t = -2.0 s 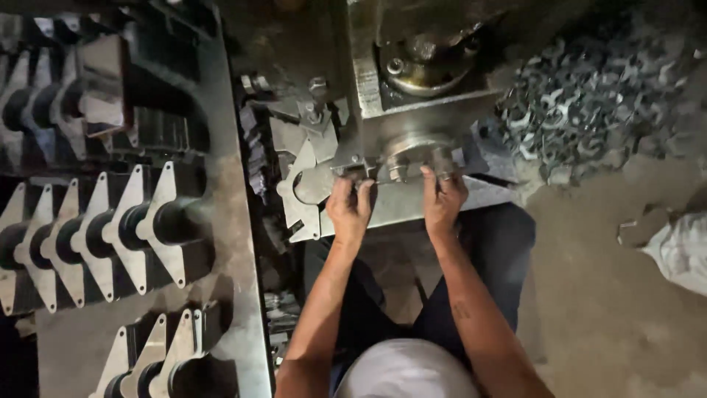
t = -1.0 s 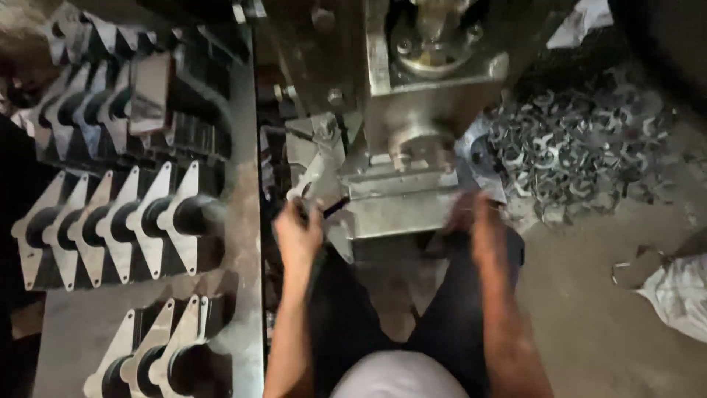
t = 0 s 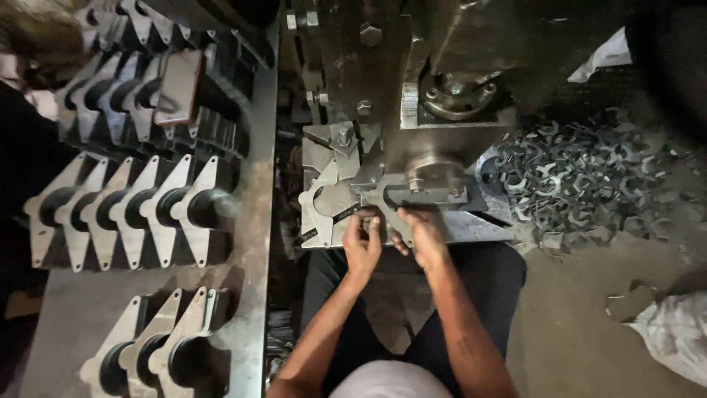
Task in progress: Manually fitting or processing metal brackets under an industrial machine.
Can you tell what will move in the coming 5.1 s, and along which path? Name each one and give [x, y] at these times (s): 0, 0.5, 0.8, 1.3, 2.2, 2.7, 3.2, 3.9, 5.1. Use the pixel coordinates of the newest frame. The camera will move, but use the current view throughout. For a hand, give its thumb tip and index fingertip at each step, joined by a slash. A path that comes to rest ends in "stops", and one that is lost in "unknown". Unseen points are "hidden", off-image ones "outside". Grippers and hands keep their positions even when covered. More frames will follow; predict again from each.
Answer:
winged steel bracket: [382, 201] [396, 197] [405, 219] [405, 220] [413, 203] [412, 203] [419, 205] hidden hidden
winged steel bracket: [313, 201] [313, 201] [313, 201] [313, 201] [313, 201] [313, 201] [317, 201] [325, 213] [384, 205]
left hand: [375, 216]/[369, 214] [378, 203]/[384, 191] [391, 215]/[393, 211] [397, 232]/[394, 232] [391, 224]/[376, 205] [386, 218]/[381, 217] [324, 204]/[299, 194] [311, 210]/[307, 220] [376, 222]/[374, 227]
right hand: [401, 208]/[393, 217] [430, 205]/[418, 193] [422, 232]/[411, 232] [426, 225]/[416, 216] [433, 224]/[440, 209] [440, 217]/[445, 203] [441, 217]/[448, 204] [414, 247]/[406, 251] [403, 223]/[395, 235]

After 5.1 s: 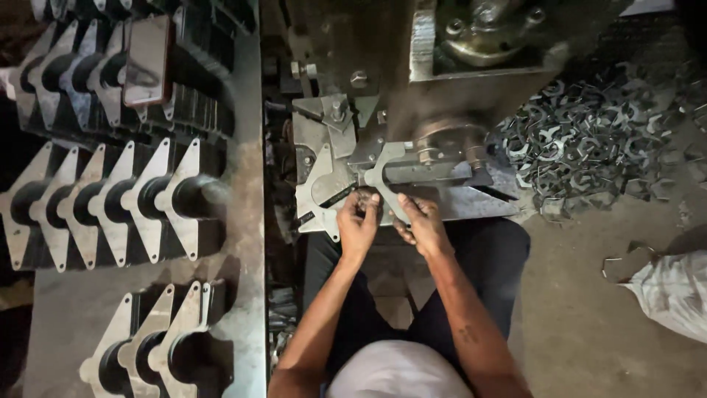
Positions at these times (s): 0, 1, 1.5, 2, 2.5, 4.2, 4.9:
winged steel bracket: [382, 179] [393, 185] [409, 202] [410, 199] [443, 182] hidden hidden
winged steel bracket: [312, 193] [312, 193] [312, 193] [312, 193] [312, 193] [322, 194] [388, 177]
left hand: [374, 197]/[373, 202] [380, 178]/[382, 177] [396, 212]/[397, 209] [396, 204]/[399, 199] [427, 180]/[438, 160] [323, 194]/[312, 196] [373, 194]/[369, 199]
right hand: [402, 197]/[394, 210] [442, 204]/[430, 201] [431, 200]/[417, 201] [423, 195]/[412, 190] [440, 190]/[451, 179] [548, 174]/[519, 172] [408, 197]/[400, 212]

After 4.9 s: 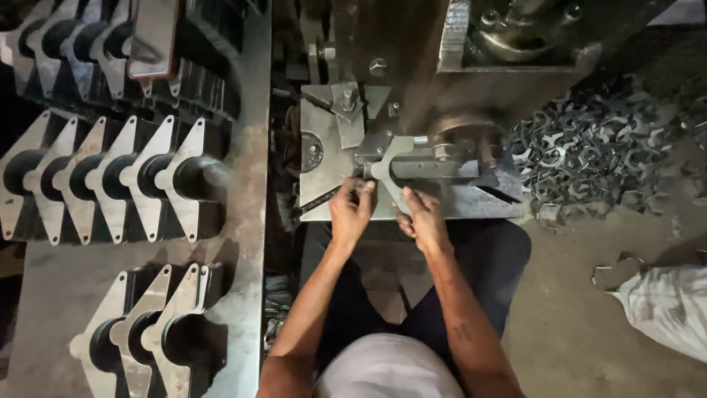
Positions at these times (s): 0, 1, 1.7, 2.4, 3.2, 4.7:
winged steel bracket: [387, 170] [404, 182] [394, 205] [438, 171] [409, 177] hidden
left hand: [371, 185]/[366, 190] [376, 173]/[381, 167] [394, 211]/[394, 208] [418, 185]/[431, 165] [386, 189]/[379, 190] [342, 335]/[337, 324]
right hand: [406, 191]/[397, 206] [441, 184]/[424, 167] [421, 204]/[412, 201] [442, 196]/[455, 183] [440, 192]/[443, 177] unknown

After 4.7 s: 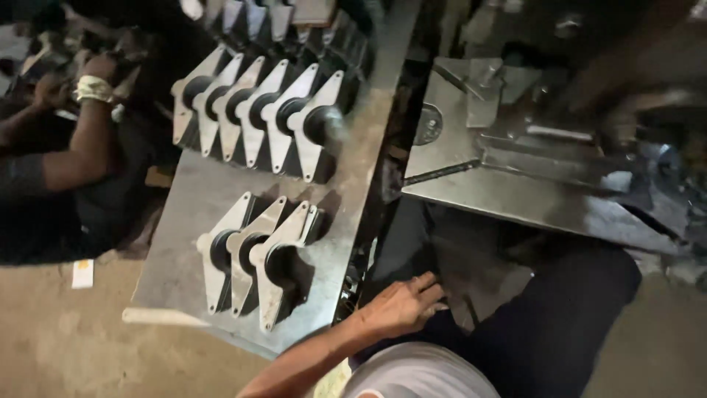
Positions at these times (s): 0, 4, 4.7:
left hand: [439, 318]/[437, 307] [232, 333]/[210, 330] [251, 319]/[216, 302]

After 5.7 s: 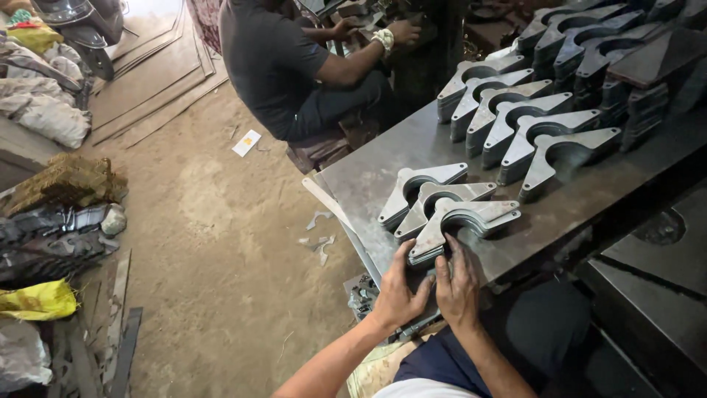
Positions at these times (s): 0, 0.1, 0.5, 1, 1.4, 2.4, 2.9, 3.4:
stack of flat steel brackets: [453, 219] [451, 219] [462, 232] [472, 240] [474, 241] [481, 260] [496, 275] [627, 283]
left hand: [428, 277]/[410, 238] [428, 277]/[410, 237] [446, 306]/[432, 262] [450, 297]/[443, 263] [469, 265]/[450, 229] [477, 267]/[463, 243] [496, 286]/[472, 258] [627, 290]/[602, 265]
right hand: [441, 257]/[448, 235] [442, 256]/[448, 235] [458, 270]/[463, 251] [479, 290]/[500, 268] [487, 277]/[481, 270] [483, 303]/[472, 293] [502, 323]/[493, 312] [615, 313]/[608, 301]

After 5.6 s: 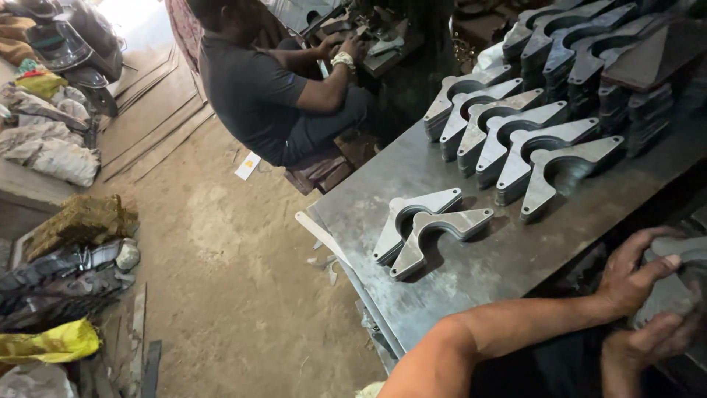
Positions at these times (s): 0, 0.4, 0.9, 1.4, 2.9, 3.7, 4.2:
stack of flat steel brackets: [671, 276] [672, 271] [671, 265] [667, 266] [677, 258] [679, 285] [685, 271]
left hand: [672, 264]/[670, 246] [673, 255]/[665, 242] [669, 252]/[667, 239] [665, 245]/[664, 242] [662, 232]/[670, 223] [675, 265]/[674, 256] [685, 253]/[682, 244]
right hand: [660, 313]/[694, 280] [658, 303]/[678, 276] unknown

